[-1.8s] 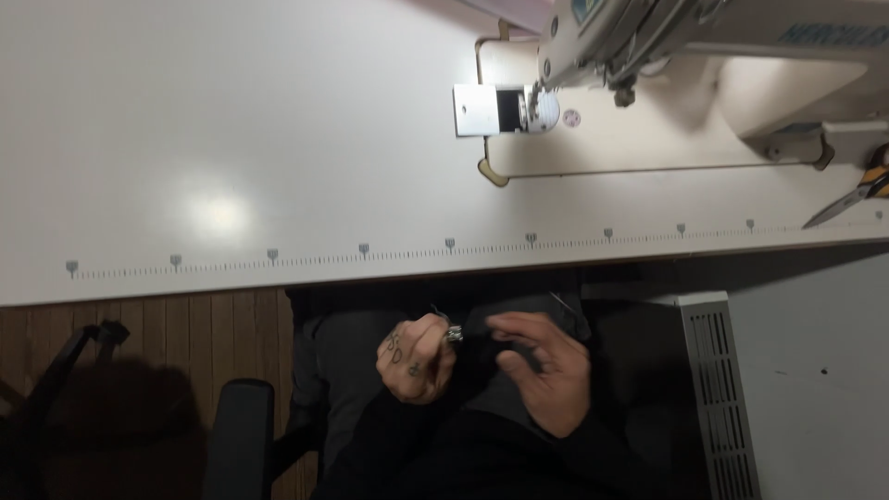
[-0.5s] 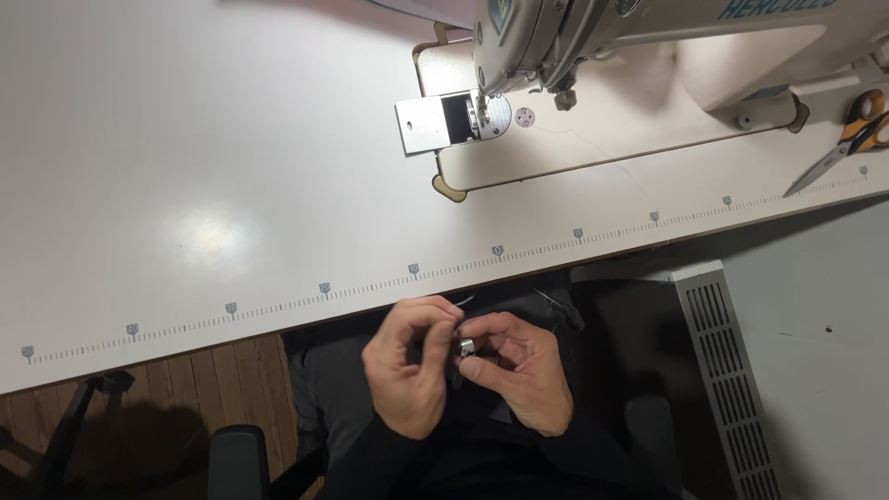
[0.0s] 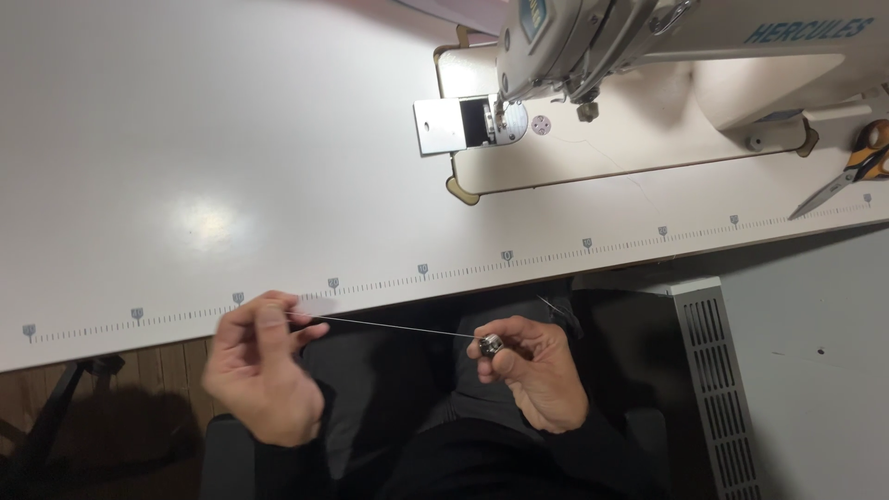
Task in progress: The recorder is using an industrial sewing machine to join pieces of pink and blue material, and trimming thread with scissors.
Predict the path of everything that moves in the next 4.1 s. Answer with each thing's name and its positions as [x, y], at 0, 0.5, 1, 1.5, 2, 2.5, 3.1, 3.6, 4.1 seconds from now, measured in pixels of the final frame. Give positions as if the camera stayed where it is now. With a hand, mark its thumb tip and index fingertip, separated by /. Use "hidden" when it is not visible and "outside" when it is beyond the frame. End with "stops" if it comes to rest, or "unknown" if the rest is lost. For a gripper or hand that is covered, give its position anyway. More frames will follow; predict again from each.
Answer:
metal bobbin case: [490, 344] [497, 340] [479, 360] hidden hidden hidden hidden hidden hidden
white thread tails: [396, 328] [467, 325] hidden hidden hidden hidden hidden hidden hidden
left hand: [271, 304]/[281, 300] [401, 410]/[399, 378] [467, 368]/[484, 348] [456, 290]/[467, 282] [469, 244]/[479, 238] [447, 307]/[460, 301] [429, 400]/[446, 396] unknown
right hand: [495, 354]/[480, 334] [505, 346]/[493, 339] [482, 373]/[490, 352] [596, 245]/[606, 236] [572, 189]/[585, 179] [586, 181]/[593, 178] [585, 182]/[595, 185] [572, 192]/[586, 189] [558, 241]/[576, 204]

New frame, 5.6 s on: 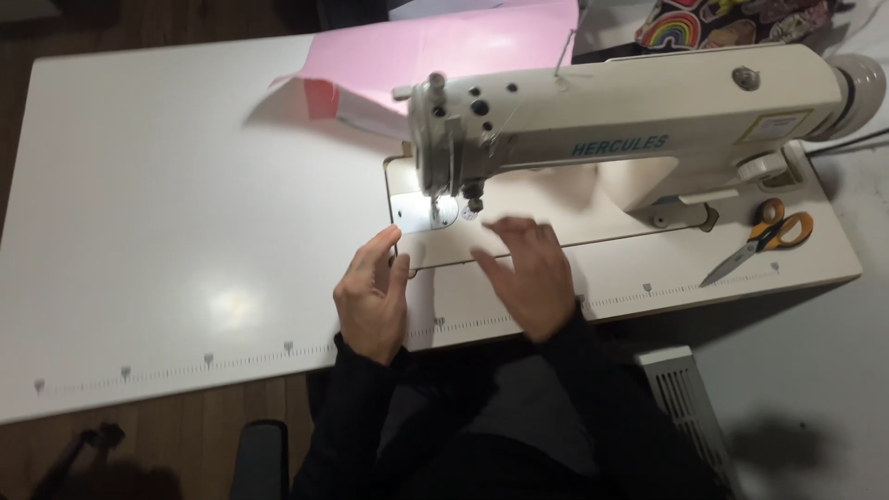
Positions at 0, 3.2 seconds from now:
left hand: [404, 255]/[398, 232] [425, 221]/[424, 226]

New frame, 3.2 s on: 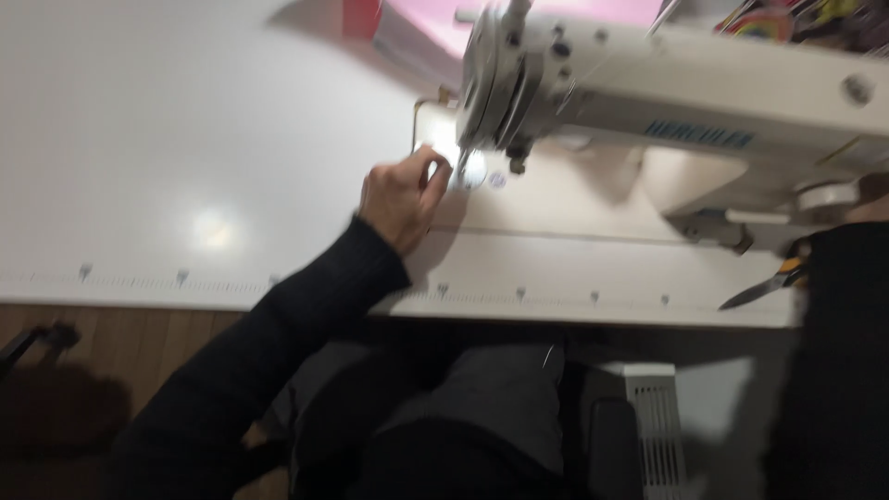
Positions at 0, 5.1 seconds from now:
left hand: [444, 169]/[441, 174] [422, 160]/[419, 160]

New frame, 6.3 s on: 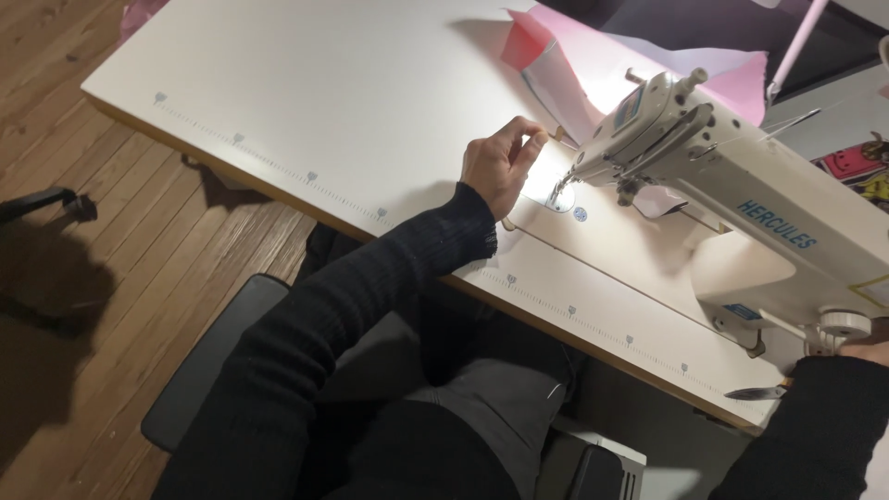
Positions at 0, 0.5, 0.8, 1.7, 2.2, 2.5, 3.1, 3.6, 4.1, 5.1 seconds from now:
white thread tails: hidden hidden hidden hidden hidden hidden hidden [559, 221] [535, 207] [511, 212]
left hand: [543, 134]/[539, 139] [554, 133]/[551, 134] [554, 134]/[549, 137] [547, 155]/[541, 157] [548, 157]/[544, 159] [547, 173]/[549, 156] [544, 207]/[530, 211] [533, 234]/[524, 245] [512, 212]/[500, 227] [478, 211]/[466, 228]
right hand: [815, 386]/[839, 357] [553, 232]/[574, 211] [532, 206]/[562, 184] [558, 200]/[570, 185] [566, 212]/[577, 191] [566, 243]/[562, 218] [544, 281]/[538, 253] [581, 212]/[586, 191] [562, 224]/[563, 213] [549, 205]/[557, 205]

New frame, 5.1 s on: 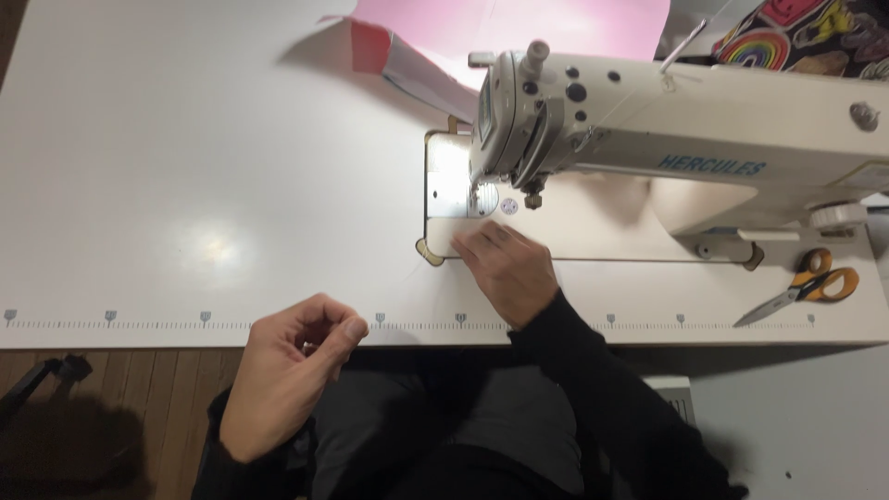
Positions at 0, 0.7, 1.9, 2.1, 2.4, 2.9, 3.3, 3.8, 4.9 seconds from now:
white thread tails: [414, 283] [470, 272] [477, 220] [503, 224] [528, 250] [593, 275] [587, 274] [612, 332] [450, 433]
left hand: [363, 320]/[364, 337] [469, 222]/[458, 223] [458, 227]/[449, 229] [459, 245]/[441, 219] [461, 278]/[463, 233] [466, 329]/[465, 275] [455, 322]/[448, 289] [467, 332]/[465, 286] [360, 392]/[351, 414]
right hand: [461, 244]/[470, 239] [478, 327]/[475, 309] [491, 213]/[496, 208] [526, 237]/[533, 244] [574, 289]/[573, 292] [690, 285]/[697, 280] [705, 296]/[714, 292] [742, 414]/[752, 409] [472, 372]/[451, 362]

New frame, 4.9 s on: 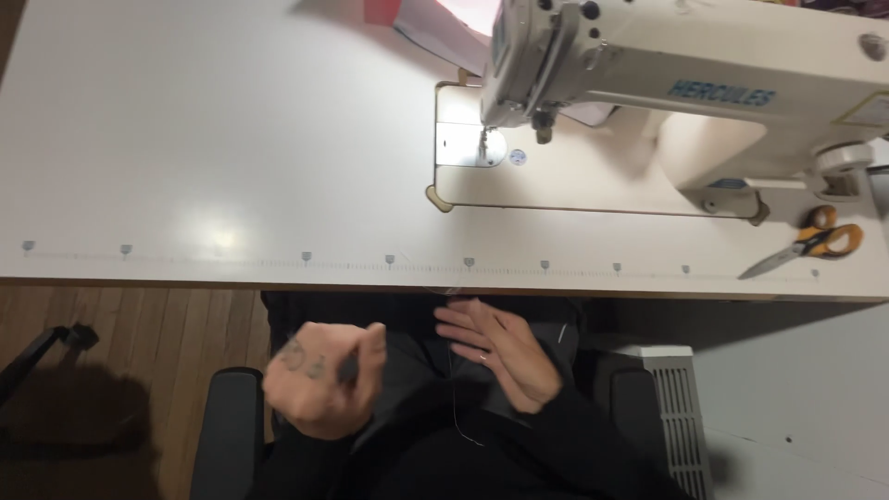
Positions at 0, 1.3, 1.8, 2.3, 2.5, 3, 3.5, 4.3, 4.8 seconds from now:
orange and black scissors: [800, 246] [800, 246] [694, 309] [591, 370] [550, 394] [454, 351] [541, 376] [574, 411] [622, 449]
white thread tails: [453, 354] [431, 317] [433, 313] [431, 311] [424, 309] [377, 331] hidden hidden hidden
left hand: [364, 303]/[356, 325] [420, 343]/[431, 379] [419, 346]/[435, 379] [419, 338]/[426, 374] [413, 335]/[420, 372] [351, 352]/[356, 379] [82, 303]/[65, 311] [141, 355]/[148, 330] [454, 376]/[453, 363]
right hand: [471, 304]/[451, 301] [868, 242]/[850, 230] unknown

